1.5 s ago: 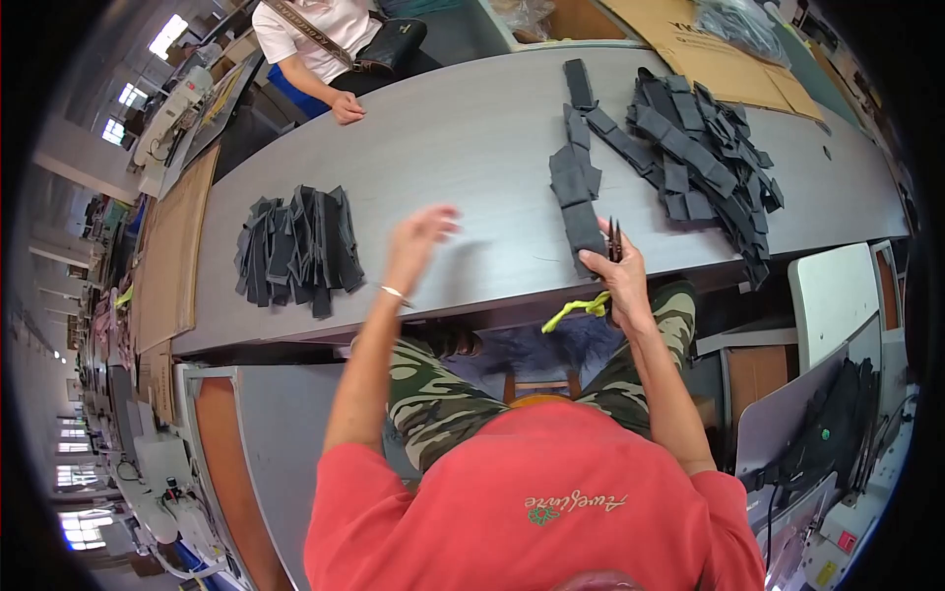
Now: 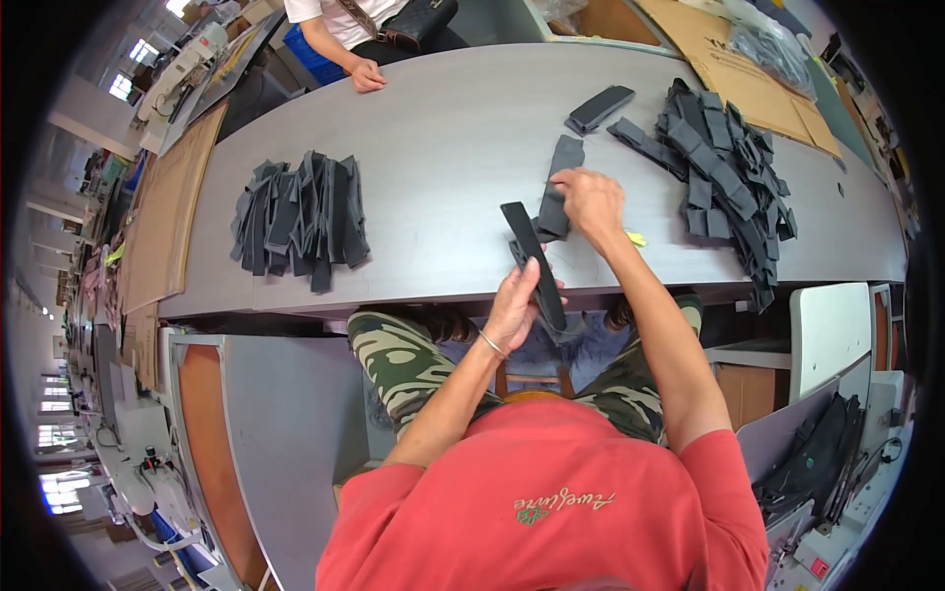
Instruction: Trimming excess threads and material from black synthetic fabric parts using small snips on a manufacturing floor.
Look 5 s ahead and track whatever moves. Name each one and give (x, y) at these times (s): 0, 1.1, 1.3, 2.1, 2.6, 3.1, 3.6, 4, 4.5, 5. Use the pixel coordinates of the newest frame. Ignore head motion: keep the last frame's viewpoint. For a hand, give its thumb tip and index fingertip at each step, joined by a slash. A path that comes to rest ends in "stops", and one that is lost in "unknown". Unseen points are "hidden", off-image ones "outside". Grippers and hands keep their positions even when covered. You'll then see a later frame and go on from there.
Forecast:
small thread snips with neon yellow cord: hidden (582, 253) (587, 253) (587, 255) (581, 259) (577, 256) (595, 244) (602, 248) (611, 255) (663, 262)
black and grey sewn fabric strip: (533, 266) (536, 277) (541, 278) (547, 282) (548, 276) (552, 281) (556, 301) (543, 316) (542, 329) (531, 328)
left hand: (534, 261)/(545, 255) (513, 252)/(567, 256) (517, 255)/(572, 259) (521, 256)/(574, 257) (521, 254)/(562, 271) (527, 255)/(562, 266) (542, 277)/(560, 255) (538, 287)/(545, 246) (548, 307)/(561, 275) (530, 305)/(539, 274)
right hand: (560, 190)/(555, 188) (584, 260)/(582, 239) (586, 261)/(585, 240) (591, 262)/(588, 246) (581, 267)/(580, 248) (576, 264)/(577, 243) (595, 251)/(596, 236) (604, 252)/(603, 235) (604, 257)/(601, 235) (649, 260)/(647, 239)

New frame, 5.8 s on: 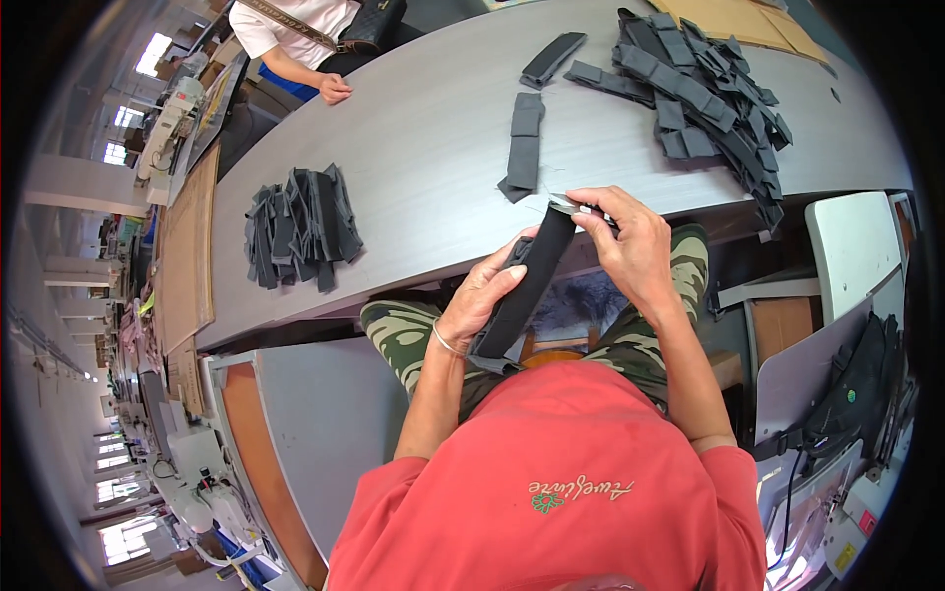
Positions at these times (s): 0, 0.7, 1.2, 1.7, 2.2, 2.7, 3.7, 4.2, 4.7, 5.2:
small thread snips with neon yellow cord: (585, 211) (588, 228) (551, 274) (549, 263) (565, 264) (560, 264) (619, 223) (638, 209) (607, 234) (592, 244)
black and grey sewn fabric strip: (526, 287) (527, 251) (513, 230) (518, 236) (508, 233) (509, 236) (565, 292) (546, 228) (516, 210) (511, 216)
left hand: (523, 268)/(535, 230) (509, 222)/(517, 193) (493, 208)/(490, 180) (497, 210)/(495, 182) (476, 205)/(494, 200) (476, 210)/(495, 207) (582, 272)/(592, 238) (481, 229)/(526, 206) (537, 253)/(520, 199) (515, 233)/(512, 211)
right hand: (582, 214)/(577, 199) (583, 232)/(578, 216) (553, 281)/(547, 267) (551, 270)/(547, 257) (572, 266)/(563, 248) (560, 271)/(554, 254) (593, 231)/(595, 201) (624, 207)/(621, 218) (585, 229)/(578, 240) (568, 245)/(562, 247)

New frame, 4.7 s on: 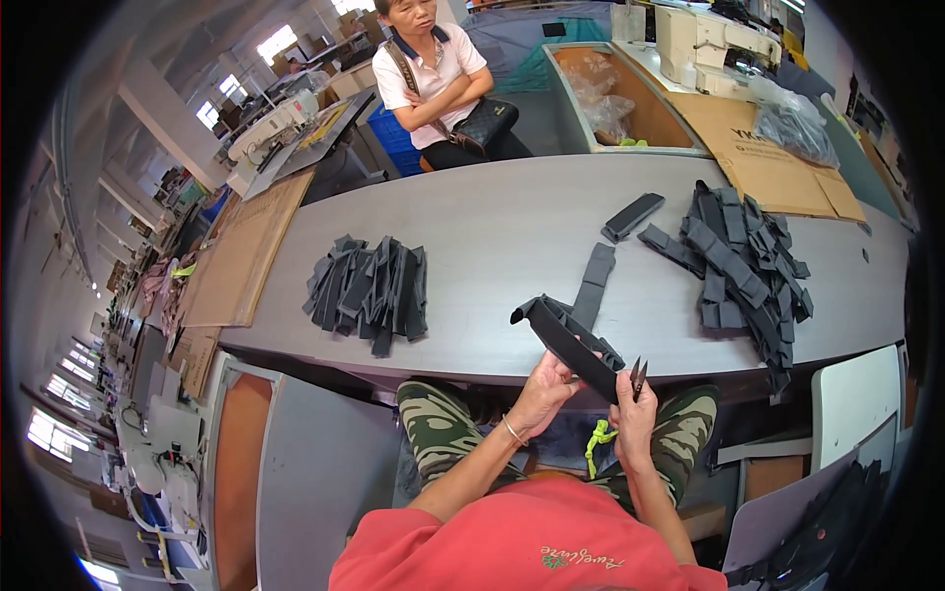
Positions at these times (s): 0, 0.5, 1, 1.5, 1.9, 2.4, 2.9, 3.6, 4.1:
small thread snips with neon yellow cord: (638, 381) (623, 387) (622, 387) (622, 386) (621, 391) (620, 388) (622, 387) (639, 388) (648, 353)
black and grey sewn fabric strip: (571, 344) (565, 348) (564, 350) (562, 348) (563, 352) (562, 352) (563, 351) (582, 377) (598, 398)
left hand: (579, 384)/(576, 336) (565, 363)/(566, 344) (550, 356)/(554, 344) (548, 353)/(553, 345) (548, 355)/(553, 350) (546, 349)/(549, 344) (545, 344)/(542, 344) (561, 380)/(557, 360) (559, 441)/(581, 415)
right hand: (622, 373)/(613, 381) (604, 383)/(598, 384) (602, 384)/(597, 383) (601, 384)/(595, 382) (599, 389)/(596, 389) (599, 387)/(592, 388) (599, 386)/(593, 384) (618, 393)/(616, 389) (650, 354)/(636, 343)

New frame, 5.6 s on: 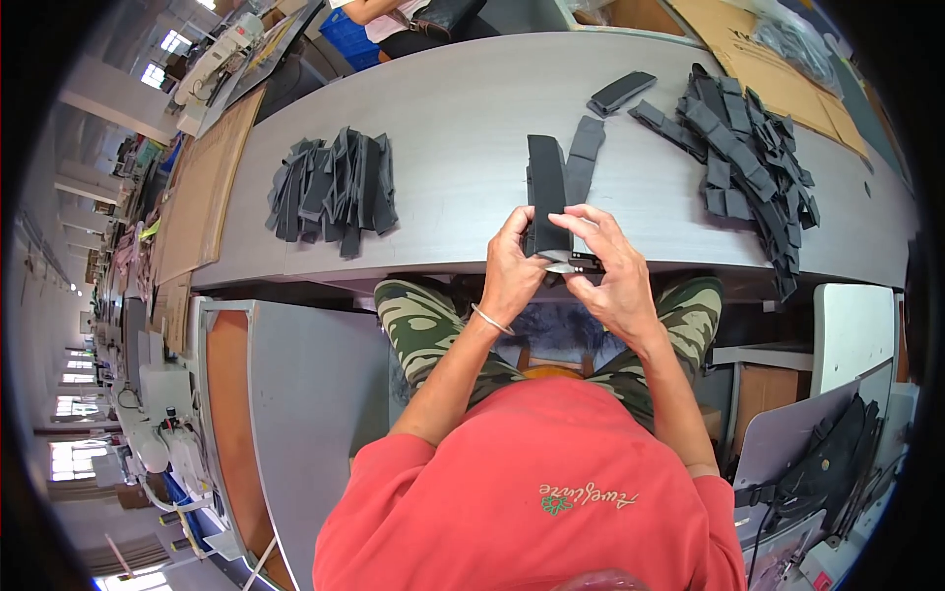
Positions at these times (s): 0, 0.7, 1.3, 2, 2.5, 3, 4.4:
small thread snips with neon yellow cord: (579, 263) (634, 228) (649, 189) (605, 240) (604, 242) (614, 246) (595, 243)
black and grey sewn fabric strip: (548, 199) (568, 235) (579, 223) (569, 215) (567, 215) (573, 219) (578, 228)
left hand: (559, 249)/(548, 219) (563, 266)/(545, 234) (568, 253)/(561, 242) (563, 235)/(560, 221) (562, 236)/(559, 222) (565, 240)/(563, 232) (558, 254)/(560, 239)
right hand: (574, 271)/(560, 219) (608, 224)/(598, 226) (622, 189)/(613, 187) (604, 245)/(603, 231) (603, 247)/(606, 236) (610, 249)/(613, 238) (601, 247)/(605, 238)

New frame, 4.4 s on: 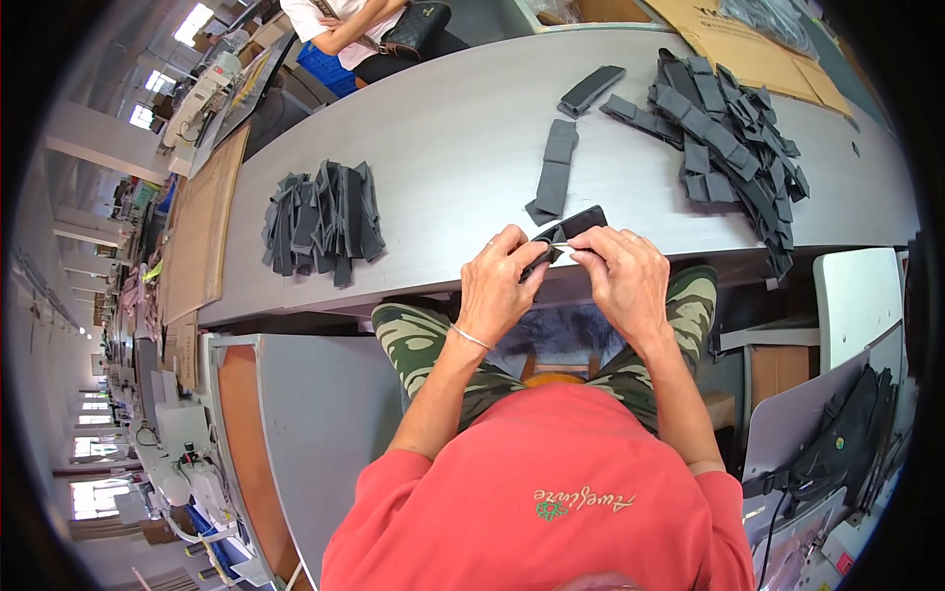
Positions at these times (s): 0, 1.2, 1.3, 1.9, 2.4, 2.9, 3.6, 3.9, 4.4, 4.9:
small thread snips with neon yellow cord: (573, 251) (584, 272) (589, 264) (572, 270) (562, 272) (584, 256) (557, 265) (562, 263) (555, 265) (571, 271)
black and grey sewn fabric strip: (557, 238) (568, 250) (564, 244) (546, 229) (535, 225) (528, 219) (529, 224) (525, 217) stops
left hand: (540, 266)/(539, 251) (540, 282)/(536, 272) (535, 280)/(534, 274) (529, 276)/(524, 276) (526, 279)/(522, 284) (517, 278)/(515, 281) (522, 273)/(519, 278) (519, 271)/(515, 275) (527, 269)/(522, 277) (521, 273)/(518, 280)
right hand: (579, 254)/(582, 245) (572, 280)/(570, 272) (569, 271)/(570, 267) (573, 280)/(574, 261) (562, 279)/(562, 260) (580, 251)/(570, 227) (557, 272)/(556, 261) (564, 267)/(563, 258) (551, 271)/(553, 256) (560, 270)/(560, 255)

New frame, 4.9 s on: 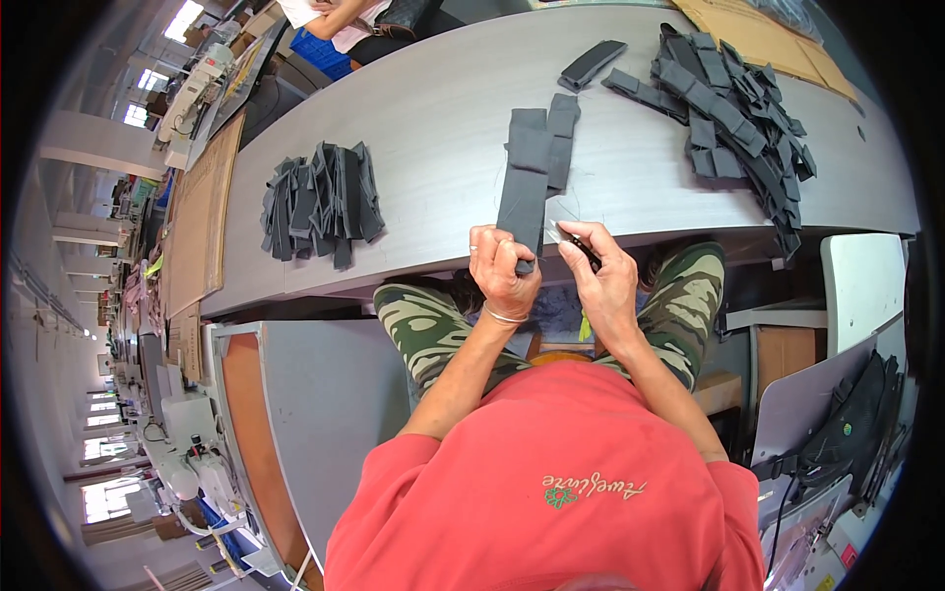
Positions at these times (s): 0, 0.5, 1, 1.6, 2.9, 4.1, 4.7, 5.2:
small thread snips with neon yellow cord: (576, 244) (543, 236) (559, 238) (716, 186) (572, 244) (570, 259) (598, 229) (613, 260)
black and grey sewn fabric strip: (524, 186) (552, 201) (589, 212) (561, 226) (568, 197) (560, 228) (547, 207) (539, 202)
left hand: (524, 248)/(521, 254) (539, 255)/(535, 263) (545, 269)/(546, 268) (531, 273)/(533, 273) (536, 232)/(534, 231) (544, 261)/(534, 219) (524, 216)/(545, 194) (560, 238)/(547, 212)
right hand: (564, 244)/(564, 227) (550, 242)/(550, 231) (558, 243)/(547, 213) (700, 177)/(686, 184) (559, 263)/(554, 210) (575, 259)/(558, 241) (575, 240)/(569, 211) (584, 274)/(571, 254)

